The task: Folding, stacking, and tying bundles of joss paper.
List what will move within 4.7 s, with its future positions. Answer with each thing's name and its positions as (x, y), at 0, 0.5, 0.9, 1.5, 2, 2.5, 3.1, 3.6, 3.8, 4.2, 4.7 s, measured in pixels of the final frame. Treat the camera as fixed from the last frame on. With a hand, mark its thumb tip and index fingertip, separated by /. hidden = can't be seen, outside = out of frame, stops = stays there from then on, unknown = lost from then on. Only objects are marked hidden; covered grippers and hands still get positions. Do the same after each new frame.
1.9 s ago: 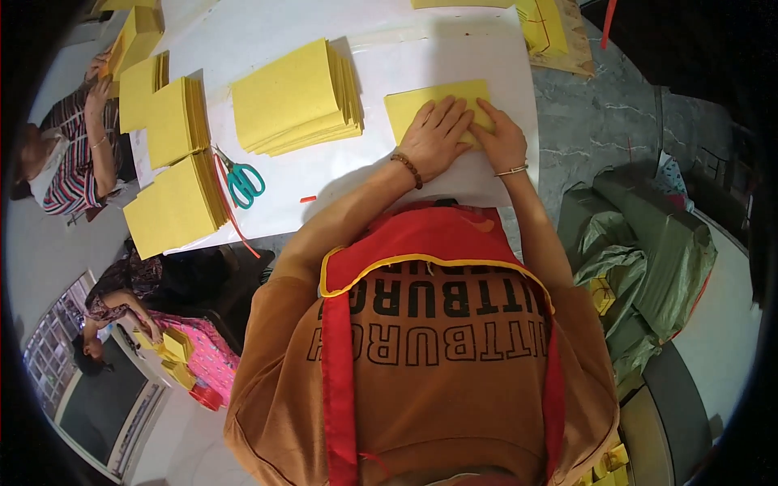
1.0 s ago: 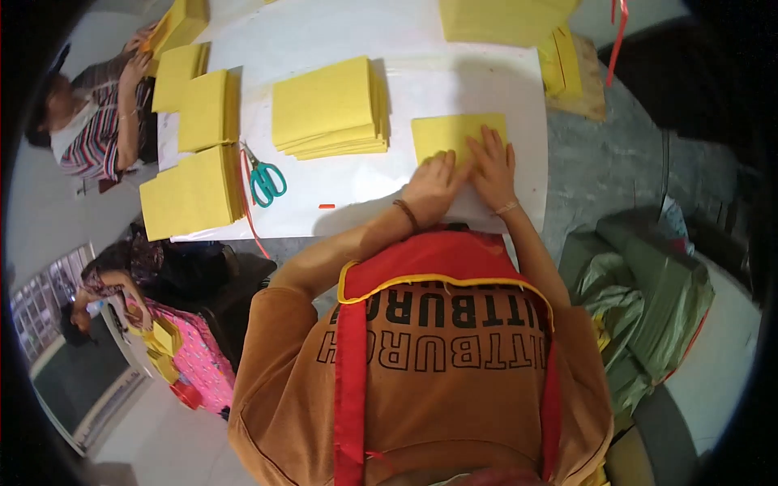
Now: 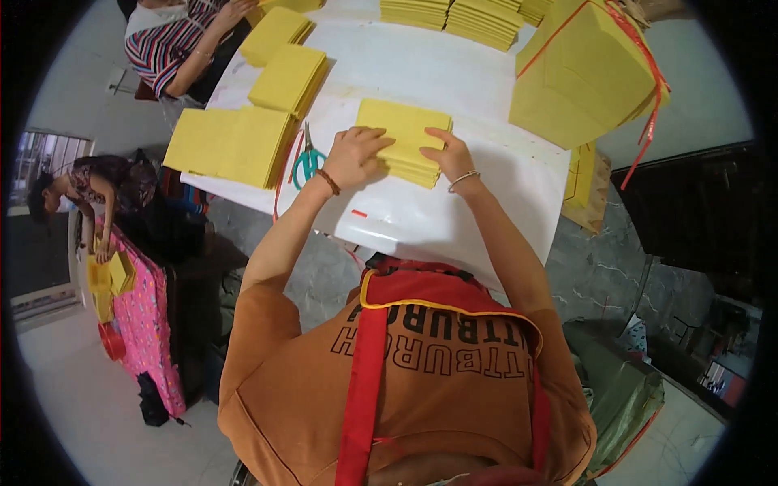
stack of folded yellow joss paper: (404, 143) (398, 143) (405, 149) (460, 175) (459, 173) (476, 158) (469, 169) (478, 161) (478, 163) (477, 175) (460, 164)
left hand: (373, 154)/(386, 133) (373, 132)/(368, 137) (380, 152)/(380, 140) (422, 207)/(426, 151) (426, 204)/(424, 150) (439, 213)/(419, 115) (448, 196)/(449, 144) (454, 201)/(443, 155) (454, 209)/(441, 148) (449, 204)/(451, 134) (434, 198)/(476, 126)
right hand: (420, 149)/(424, 132) (423, 152)/(443, 140) (434, 169)/(456, 139) (462, 229)/(495, 177) (446, 198)/(446, 137) (465, 202)/(503, 154) (462, 201)/(467, 177) (470, 190)/(478, 166) (471, 195)/(480, 164) (465, 209)/(481, 173) (451, 197)/(474, 151)

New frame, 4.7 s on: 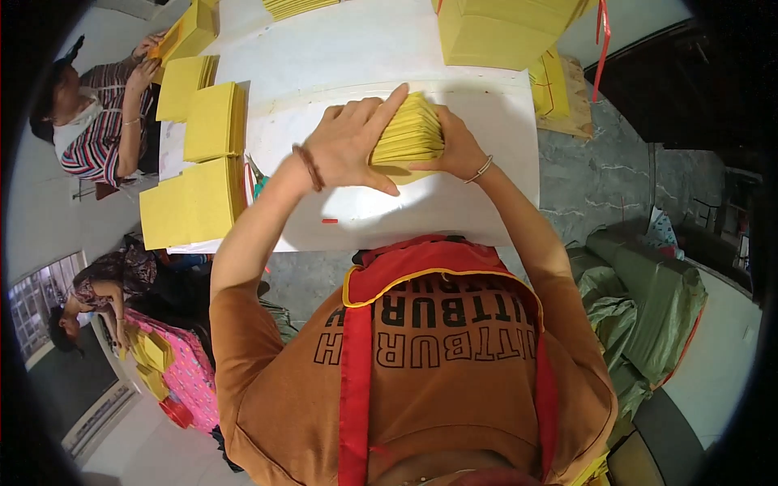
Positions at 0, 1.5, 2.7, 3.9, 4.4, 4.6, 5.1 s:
stack of folded yellow joss paper: (404, 134) (420, 136) (430, 140) (411, 125) (411, 115) (428, 107) (434, 109)
left hand: (389, 182)/(402, 89) (392, 163)/(376, 116) (402, 167)/(422, 100) (396, 155)/(384, 117) (403, 155)/(389, 121) (342, 122)/(361, 94) (418, 134)/(372, 90)
right hand: (412, 168)/(419, 110) (440, 169)/(457, 119) (488, 125)/(486, 104) (425, 158)/(442, 91) (419, 148)/(435, 100) (449, 115)/(439, 106) (461, 126)/(446, 112)

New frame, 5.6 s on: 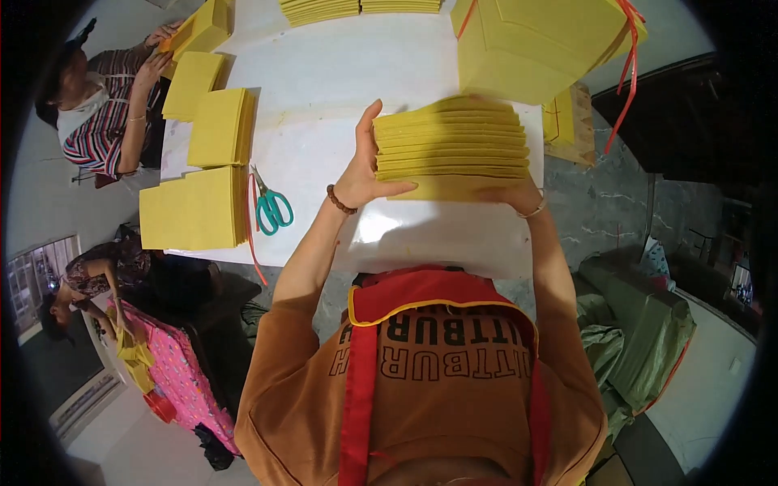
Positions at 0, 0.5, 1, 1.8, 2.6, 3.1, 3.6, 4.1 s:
stack of folded yellow joss paper: (451, 148) (438, 161) (432, 160) (434, 153) (462, 139) (462, 159) (454, 151) (442, 157)
left hand: (415, 185)/(387, 109) (406, 184)/(389, 123) (361, 143)/(381, 129) (373, 131)/(390, 125) (410, 167)/(401, 113) (421, 164)/(413, 132) (409, 145)/(404, 123) (409, 141)/(392, 126)
right hand: (479, 204)/(481, 141) (458, 196)/(473, 153) (468, 164)/(456, 158) (473, 163)/(455, 158) (498, 159)/(469, 147) (489, 169)/(463, 161) (475, 171)/(450, 162) (472, 170)/(445, 164)

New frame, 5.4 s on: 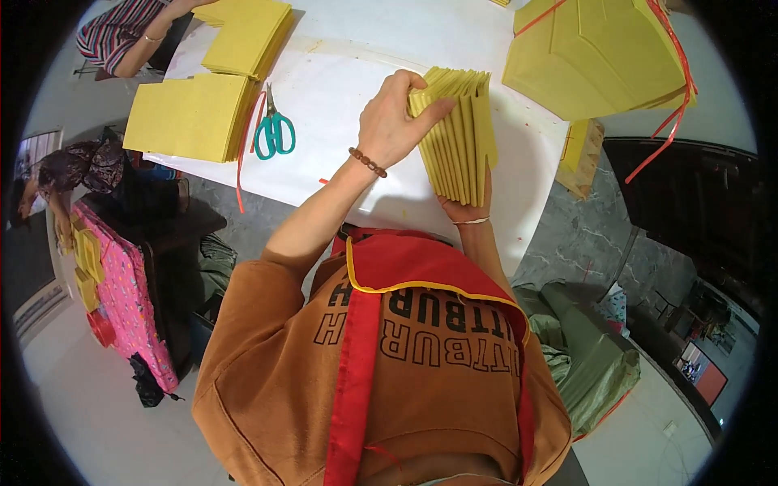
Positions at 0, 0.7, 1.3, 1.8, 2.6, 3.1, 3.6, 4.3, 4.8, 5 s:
stack of folded yellow joss paper: (457, 131) (427, 68) (425, 42) (378, 1) outside outside outside stops
red plastic tying ribbon: (675, 43) (675, 43) (675, 43) (675, 43) (675, 43) (675, 43) (675, 43) (671, 21) hidden hidden
left hand: (443, 107)/(418, 88) (395, 61)/(356, 54) (397, 38)/(366, 29) (366, 5)/(340, 7) outside/(342, 7) outside outside unknown
right hand: (483, 155)/(456, 141) (450, 93)/(453, 80) (446, 64)/(449, 56) (428, 43)/(442, 45) (472, 116)/(477, 108) (513, 127)/(516, 121) (667, 126)/(666, 119) (654, 36)/(654, 38) unknown

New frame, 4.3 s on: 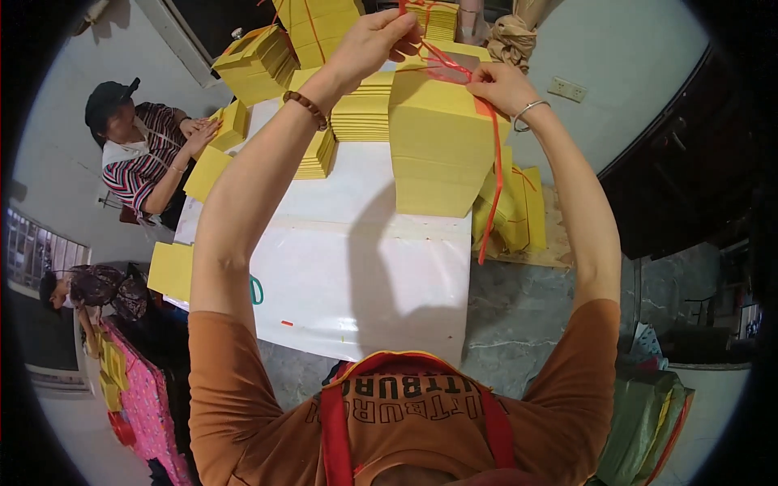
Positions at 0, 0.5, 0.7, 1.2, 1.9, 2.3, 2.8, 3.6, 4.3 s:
red plastic tying ribbon: (447, 66) (483, 48) (474, 50) (478, 81) (404, 101) (506, 281) (417, 259) stops
left hand: (414, 20)/(419, 34) (409, 7)/(424, 20) (418, 17)/outside (452, 54)/(459, 49) (332, 117)/(352, 111) (485, 316)/(499, 313) (464, 308)/(479, 301) (396, 176)/(391, 157) (397, 179)/(392, 152)
right hand: (469, 87)/(477, 87) outside outside (485, 81)/(477, 72) (587, 137)/(577, 135) (528, 214)/(526, 212) (522, 217)/(514, 202) (472, 191)/(495, 171) (416, 213)/(411, 181)

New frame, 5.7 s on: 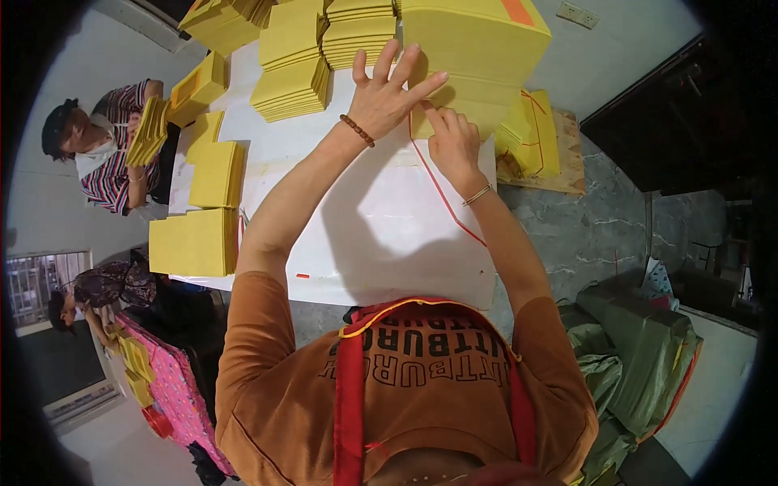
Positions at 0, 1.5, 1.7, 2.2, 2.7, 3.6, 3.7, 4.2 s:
thick stack of joss paper sheets with silver foil: (474, 46) (462, 39) (464, 33) (455, 27) (436, 13) (314, 128) (320, 140) (363, 208)
left hand: (420, 96)/(438, 71) (428, 86)/(467, 78) (426, 93)/(460, 80) outside outside (217, 175)/(224, 141) (232, 202)/(232, 160) (330, 255)/(309, 211)
right hand: (439, 133)/(424, 104) (440, 107)/(440, 89) (443, 103)/(441, 87) (441, 96)/(435, 75) (471, 70)/(437, 50) (403, 146)/(351, 153) (404, 166)/(355, 173) (414, 252)/(405, 242)

